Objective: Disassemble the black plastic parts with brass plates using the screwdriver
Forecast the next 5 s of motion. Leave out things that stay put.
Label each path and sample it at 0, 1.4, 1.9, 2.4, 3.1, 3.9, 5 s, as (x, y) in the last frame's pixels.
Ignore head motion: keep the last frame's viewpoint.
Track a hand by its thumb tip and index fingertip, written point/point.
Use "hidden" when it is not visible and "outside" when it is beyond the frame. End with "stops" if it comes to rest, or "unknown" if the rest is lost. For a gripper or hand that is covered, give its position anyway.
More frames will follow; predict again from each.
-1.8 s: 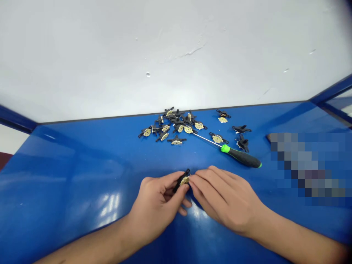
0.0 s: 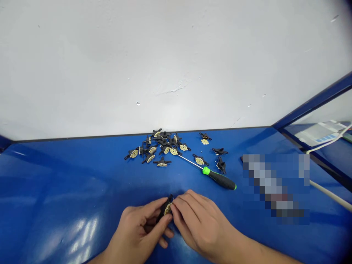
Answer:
black plastic part with brass plate: (167, 207) (166, 211) (169, 210) (168, 204) (155, 191) (173, 190) (173, 192)
right hand: (178, 211)/(173, 207) (171, 216)/(175, 218) (176, 210)/(180, 220) (181, 209)/(180, 216) (178, 203)/(176, 208) (187, 196)/(179, 192) (184, 202)/(178, 197)

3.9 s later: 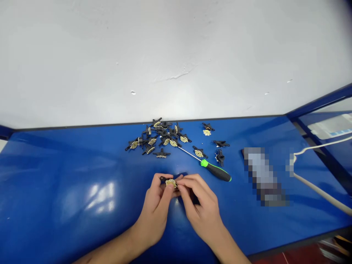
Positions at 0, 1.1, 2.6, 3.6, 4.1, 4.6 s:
left hand: (172, 181)/(172, 179) (173, 185)/(173, 183) (172, 184)/(173, 183) (173, 187)/(172, 184) (173, 189)/(173, 185) (174, 190)/(174, 186)
right hand: (183, 188)/(176, 185) (180, 193)/(174, 189) (180, 195)/(174, 191) (180, 198)/(175, 191) (181, 198)/(175, 194) (180, 198)/(173, 196)

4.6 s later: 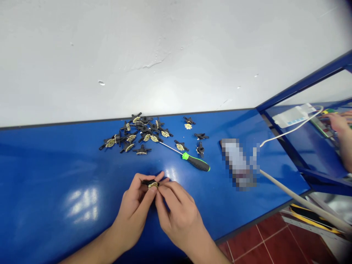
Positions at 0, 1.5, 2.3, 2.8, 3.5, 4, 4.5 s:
black plastic part with brass plate: (152, 184) (152, 184) (156, 186) (157, 185) (162, 188) stops
left hand: (154, 185)/(155, 182) (154, 186)/(155, 181) (157, 191)/(164, 179) (158, 191)/(165, 180) (162, 195)/(170, 182) (162, 192)/(169, 179) (163, 194)/(171, 179)
right hand: (160, 193)/(153, 192) (160, 195)/(153, 189) (162, 192)/(157, 194) (169, 193)/(162, 188) (170, 194)/(164, 193) (169, 194)/(163, 194) (170, 195)/(163, 191)

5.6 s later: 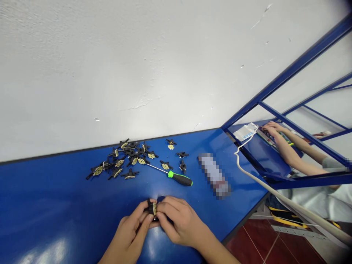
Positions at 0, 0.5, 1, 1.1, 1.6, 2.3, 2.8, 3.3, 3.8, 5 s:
black plastic part with brass plate: (153, 209) (152, 208) (153, 208) (154, 209) (153, 207) (152, 205) (154, 208) (149, 207) (142, 206) (140, 206)
green and black screwdriver: (171, 175) (171, 175) (171, 175) (171, 175) (171, 175) (171, 175) (171, 175) (171, 175) (171, 176) (186, 217)
left hand: (154, 214)/(161, 201) (152, 214)/(158, 199) (152, 215)/(160, 199) (152, 215)/(161, 199) (153, 213)/(161, 200) (152, 212)/(159, 198) (152, 212)/(160, 203) (149, 208)/(153, 222) (144, 204)/(147, 207) (145, 204)/(148, 211)
right hand: (159, 214)/(155, 215) (159, 213)/(156, 215) (160, 215)/(155, 216) (159, 215)/(156, 218) (160, 216)/(156, 214) (159, 214)/(155, 216) (159, 211)/(156, 221) (172, 192)/(170, 188) (181, 185)/(179, 176) (199, 225)/(188, 215)

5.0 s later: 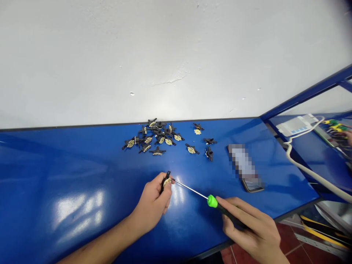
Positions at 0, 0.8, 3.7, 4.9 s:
green and black screwdriver: (212, 201) (211, 202) hidden (219, 204)

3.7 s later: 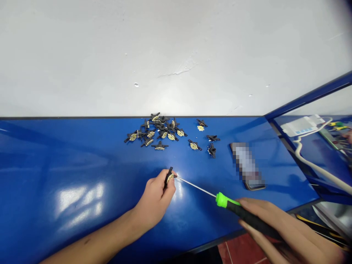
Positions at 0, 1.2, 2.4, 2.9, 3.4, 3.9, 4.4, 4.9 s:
black plastic part with brass plate: (169, 177) (170, 177) (169, 175) (170, 175) (170, 173) (167, 171) (165, 167) (165, 167)
green and black screwdriver: hidden (221, 200) (218, 210) (217, 209) (217, 209) (217, 200) (211, 195) (211, 192)
left hand: (173, 179)/(177, 179) (174, 180)/(176, 185) (171, 174)/(172, 177) (171, 174)/(172, 178) (170, 175)/(172, 180) (170, 171)/(172, 177) (168, 168)/(170, 172) (169, 168)/(171, 174)

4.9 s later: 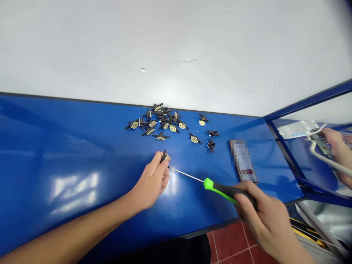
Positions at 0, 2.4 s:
green and black screwdriver: (208, 184) (204, 172)
left hand: (169, 159)/(170, 164) (170, 162)/(176, 159)
right hand: (234, 198)/(232, 191) (210, 183)/(210, 175)

